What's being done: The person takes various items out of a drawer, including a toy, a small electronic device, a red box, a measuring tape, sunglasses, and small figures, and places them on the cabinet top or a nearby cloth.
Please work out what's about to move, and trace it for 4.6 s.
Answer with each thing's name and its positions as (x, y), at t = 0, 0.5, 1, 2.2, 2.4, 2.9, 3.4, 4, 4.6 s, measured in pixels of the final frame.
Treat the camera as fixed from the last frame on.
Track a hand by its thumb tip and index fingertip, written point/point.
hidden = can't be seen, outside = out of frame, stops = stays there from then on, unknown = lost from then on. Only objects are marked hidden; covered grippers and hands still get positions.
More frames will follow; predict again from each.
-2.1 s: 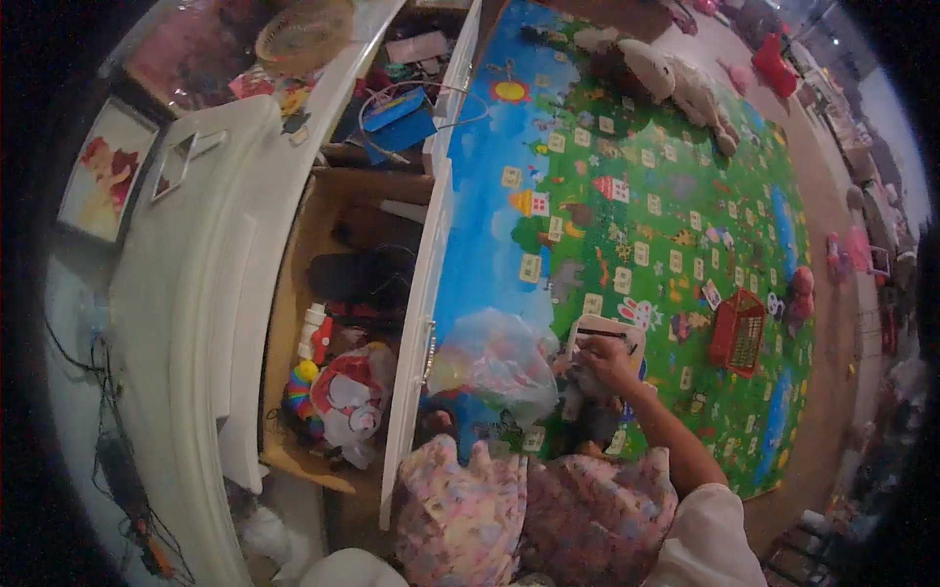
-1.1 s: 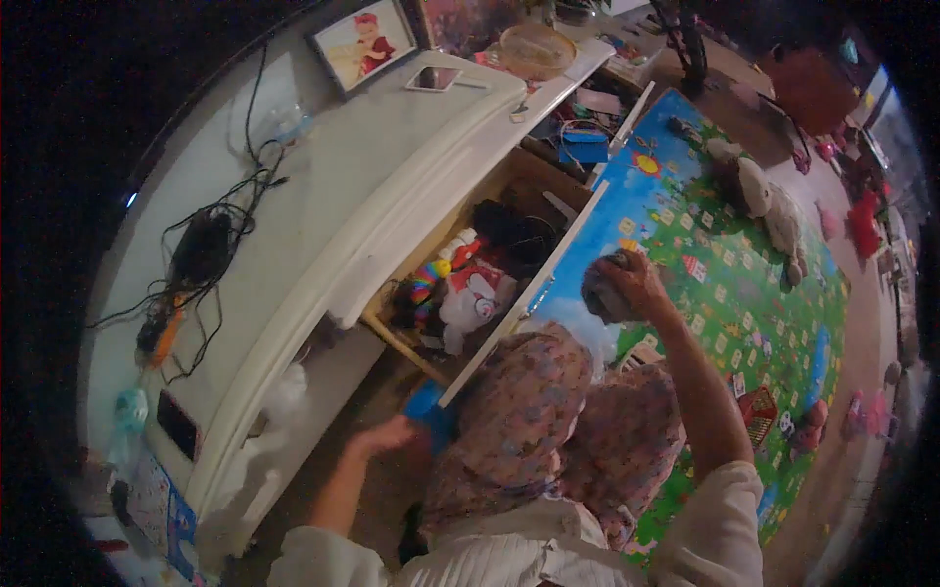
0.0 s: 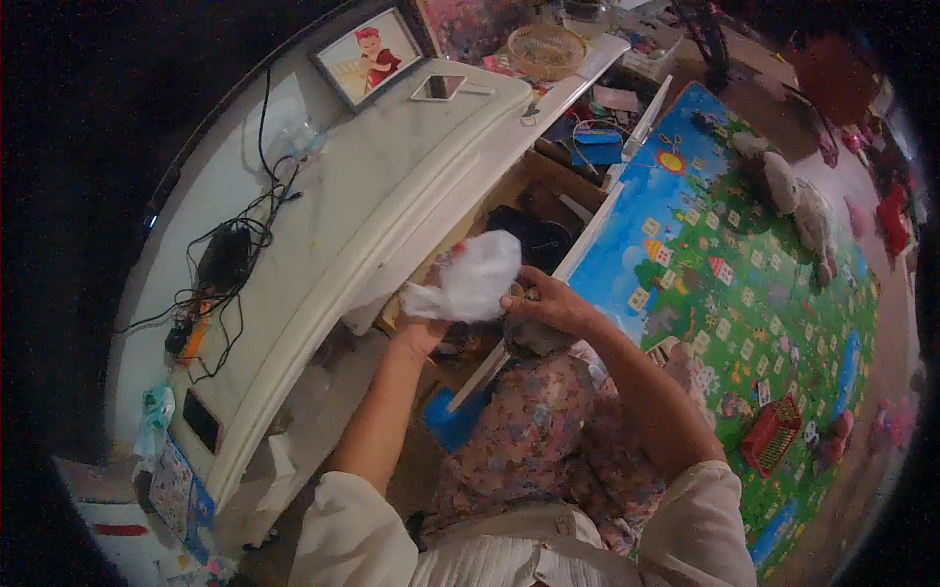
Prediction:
gray cleaning cloth: (535, 330) (560, 319) (566, 305) (561, 317) (548, 319) (568, 277) (536, 277) (552, 277) (534, 281)
white plastic bag with red contents: (473, 279) (512, 269) (480, 261) (309, 201) stops
rainbow caterpillar toy: hidden hidden hidden (463, 278) (450, 278) (445, 280) (475, 274) (527, 264) (501, 247)
left hand: (434, 265)/(459, 254) (464, 279)/(466, 259) (445, 273)/(439, 246) (460, 300)/(447, 274) (453, 295)/(439, 271) (420, 259)/(438, 261) (528, 279)/(528, 260) (535, 282)/(523, 255) (512, 253)/(501, 236)
right hand: (510, 301)/(508, 284) (552, 262)/(533, 274) (568, 250)/(549, 261) (552, 285)/(552, 285) (542, 287)/(543, 285) (580, 238)/(556, 245) (542, 265)/(543, 247) (548, 259)/(537, 244) (534, 272)/(537, 251)

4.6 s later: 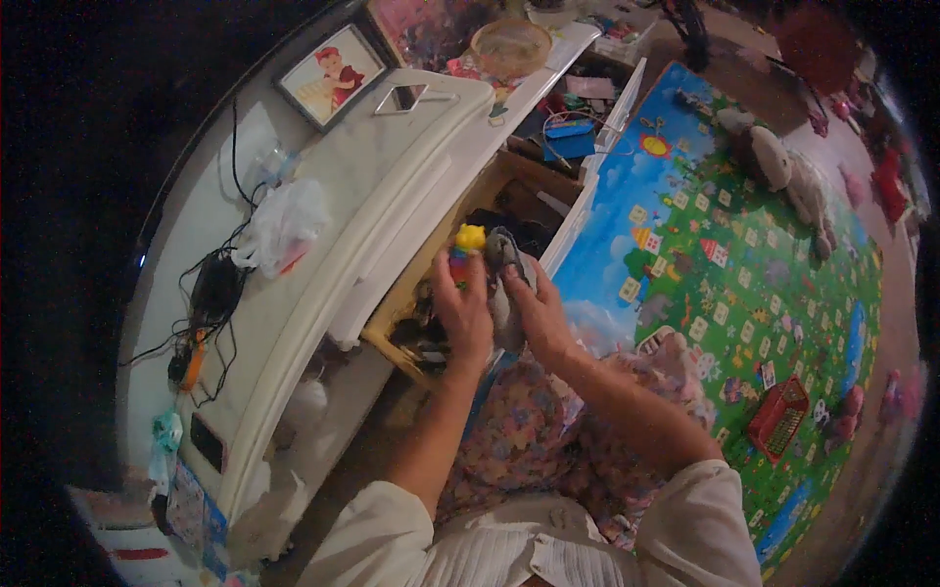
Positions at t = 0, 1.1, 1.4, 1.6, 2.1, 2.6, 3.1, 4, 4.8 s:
gray cleaning cloth: (505, 286) (475, 328) (489, 302) (510, 296) (530, 276) (517, 283) (514, 284) (559, 296) (526, 293)
rainbow caterpillar toy: (464, 257) (390, 282) (265, 313) (265, 303) (255, 304) stops
bundled gray cable: hidden hidden hidden hidden (451, 307) (428, 298) (480, 269) (547, 290) (288, 263)
left hand: (477, 261)/(467, 245) (354, 257)/(350, 248) (239, 279)/(234, 280) (243, 281)/(239, 283) (468, 329)/(469, 316) (425, 310)/(417, 302) (494, 319)/(482, 281) (537, 299)/(529, 265) (307, 268)/(280, 251)
right hand: (504, 277)/(507, 255) (470, 351)/(466, 312) (484, 310)/(482, 286) (498, 286)/(499, 269) (522, 257)/(526, 247) (513, 270)/(508, 267) (515, 264)/(496, 270) (567, 271)/(549, 251) (529, 248)/(511, 264)

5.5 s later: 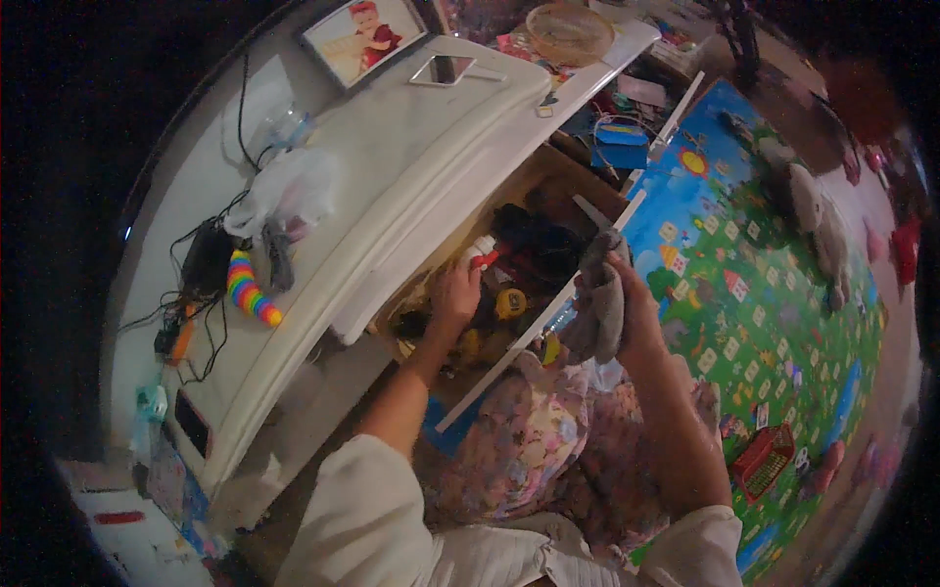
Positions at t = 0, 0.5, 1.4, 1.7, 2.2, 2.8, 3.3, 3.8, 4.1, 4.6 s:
gray cleaning cloth: (598, 296) (597, 303) (621, 306) (654, 282) (559, 316) (575, 328) (569, 325) (577, 307) (609, 300) (652, 290)
white pipe valve with red handle: (479, 254) (489, 260) (593, 309) (650, 328) (528, 277) (594, 310) (538, 281) (327, 183) (327, 199) (327, 199)
left hand: (483, 274)/(474, 258) (478, 252)/(492, 248) (597, 297)/(579, 279) (652, 339)/(628, 293) (520, 260)/(529, 245) (560, 293)/(559, 274) (534, 299)/(512, 249) (337, 196)/(313, 179) (480, 247)/(472, 228) (514, 248)/(527, 222)
right hand: (619, 255)/(592, 266) (619, 264)/(594, 266) (643, 278)/(625, 264) (668, 271)/(636, 277) (574, 309)/(557, 288) (602, 274)/(580, 277) (574, 282)/(557, 287) (593, 285)/(590, 269) (639, 275)/(635, 266) (690, 261)/(671, 256)

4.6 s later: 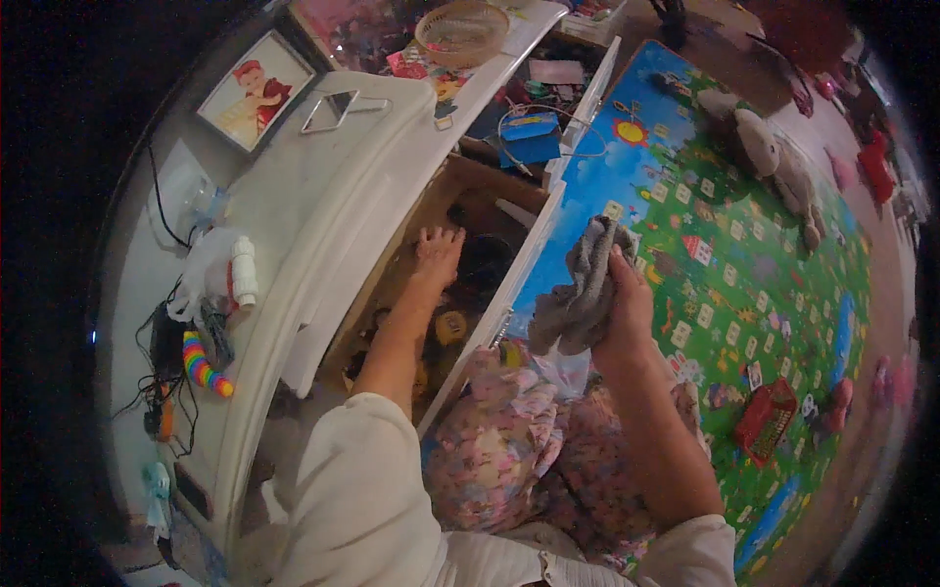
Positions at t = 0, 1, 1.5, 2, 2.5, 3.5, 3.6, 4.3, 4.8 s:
gray cleaning cloth: (582, 291) (583, 315) (508, 351) (526, 318) (459, 322) (580, 289) (580, 291) (550, 312) (495, 270)
navy blue pouch: (473, 255) (525, 333) (469, 256) (490, 333) (436, 264) (266, 228) stops
dark leather case: (482, 216) (482, 216) (482, 216) (482, 216) (482, 216) (482, 216) (482, 216) (486, 230) (503, 229)
left hand: (451, 266)/(459, 237) (492, 381)/(499, 318) (443, 270)/(434, 253) (485, 319)/(479, 302) (391, 296)/(460, 285) (425, 236)/(429, 230) (439, 242)/(443, 234) (464, 241)/(463, 224) (471, 298)/(485, 270)
right hand: (618, 250)/(598, 249) (542, 259)/(531, 244) (474, 340)/(476, 287) (534, 282)/(538, 260) (468, 366)/(458, 332) (637, 244)/(611, 238) (633, 245)/(608, 240) (580, 275)/(557, 279) (458, 344)/(467, 289)

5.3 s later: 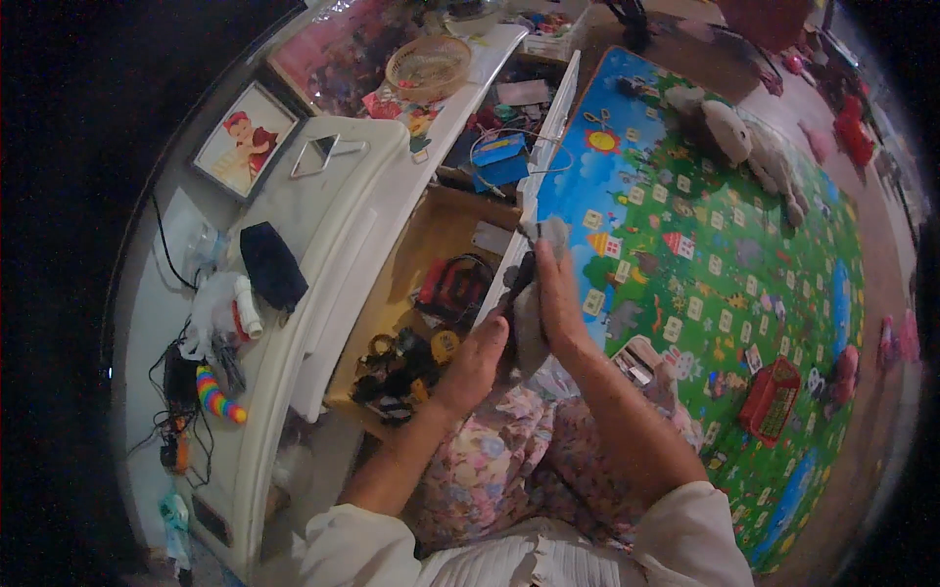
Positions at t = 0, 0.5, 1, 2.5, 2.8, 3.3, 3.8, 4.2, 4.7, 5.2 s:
gray cleaning cloth: (532, 301) (534, 254) (488, 311) (525, 303) (487, 359) (479, 376) (479, 328) (486, 308) (501, 308) (530, 294)
dark leather case: (517, 291) (503, 303) (468, 270) (290, 219) (298, 217) (292, 223) stops
thin blue and pink hoops: hidden hidden hidden hidden hidden (441, 285) (418, 279) (451, 305) (428, 301) (250, 248)
left hand: (499, 321)/(510, 302) (492, 340)/(482, 299) (462, 332)/(469, 299) (280, 214)/(284, 212) (315, 231)/(301, 210) (446, 287)/(438, 281) (390, 290)/(395, 295) (461, 310)/(459, 302) (421, 288)/(417, 284) (264, 250)/(269, 250)
right hand: (538, 240)/(540, 227) (535, 256)/(516, 247) (461, 378)/(460, 333) (540, 272)/(526, 266) (492, 352)/(495, 353) (481, 384)/(491, 380) (480, 346)/(482, 337) (471, 307)/(472, 288) (515, 283)/(514, 271) (549, 251)/(538, 256)

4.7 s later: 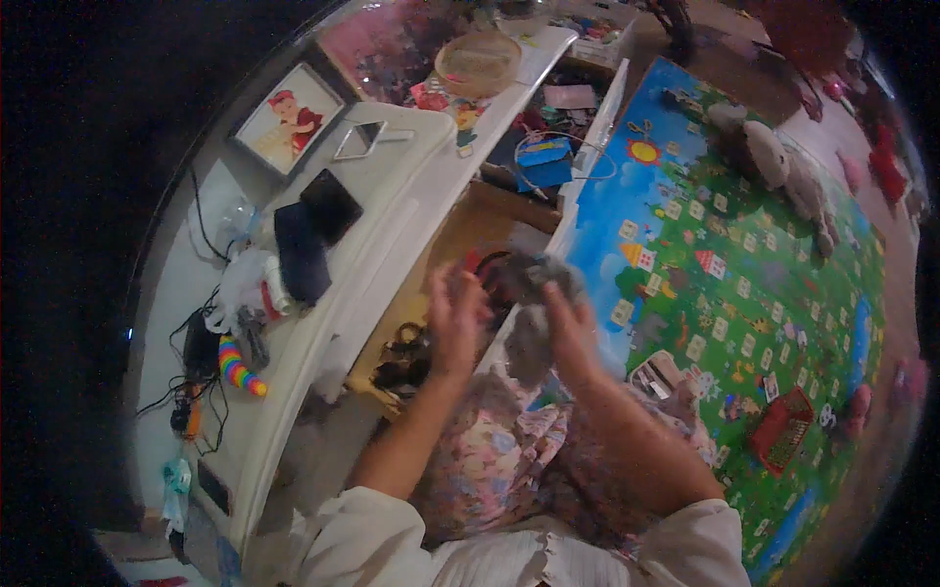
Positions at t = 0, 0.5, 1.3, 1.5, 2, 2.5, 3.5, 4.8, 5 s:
gray cleaning cloth: (535, 308) (564, 297) (583, 285) (588, 285) (517, 279) (548, 280) (560, 295) (508, 334) (493, 359)
thin blue and pink hoops: (467, 293) (290, 224) (285, 212) stops
black U-shaped lock: (496, 274) (496, 274) (496, 274) (484, 281) (481, 254) (430, 282) (503, 349) (281, 217) (253, 250)
flat red box: (472, 269) (472, 269) (467, 280) (472, 293) (481, 285) (438, 374) stops
left hand: (458, 280)/(454, 276) (302, 227)/(307, 228) (472, 310)/(475, 298) (473, 311)/(475, 296) (483, 275)/(489, 273) (443, 284)/(432, 280) (450, 293)/(484, 309) (339, 250)/(318, 235) (272, 266)/(260, 256)
right hand: (552, 285)/(550, 273) (589, 256)/(576, 260) (618, 243)/(598, 246) (622, 243)/(602, 246) (519, 312)/(535, 275) (551, 278)/(545, 262) (585, 242)/(562, 241) (521, 312)/(504, 307) (490, 360)/(500, 352)

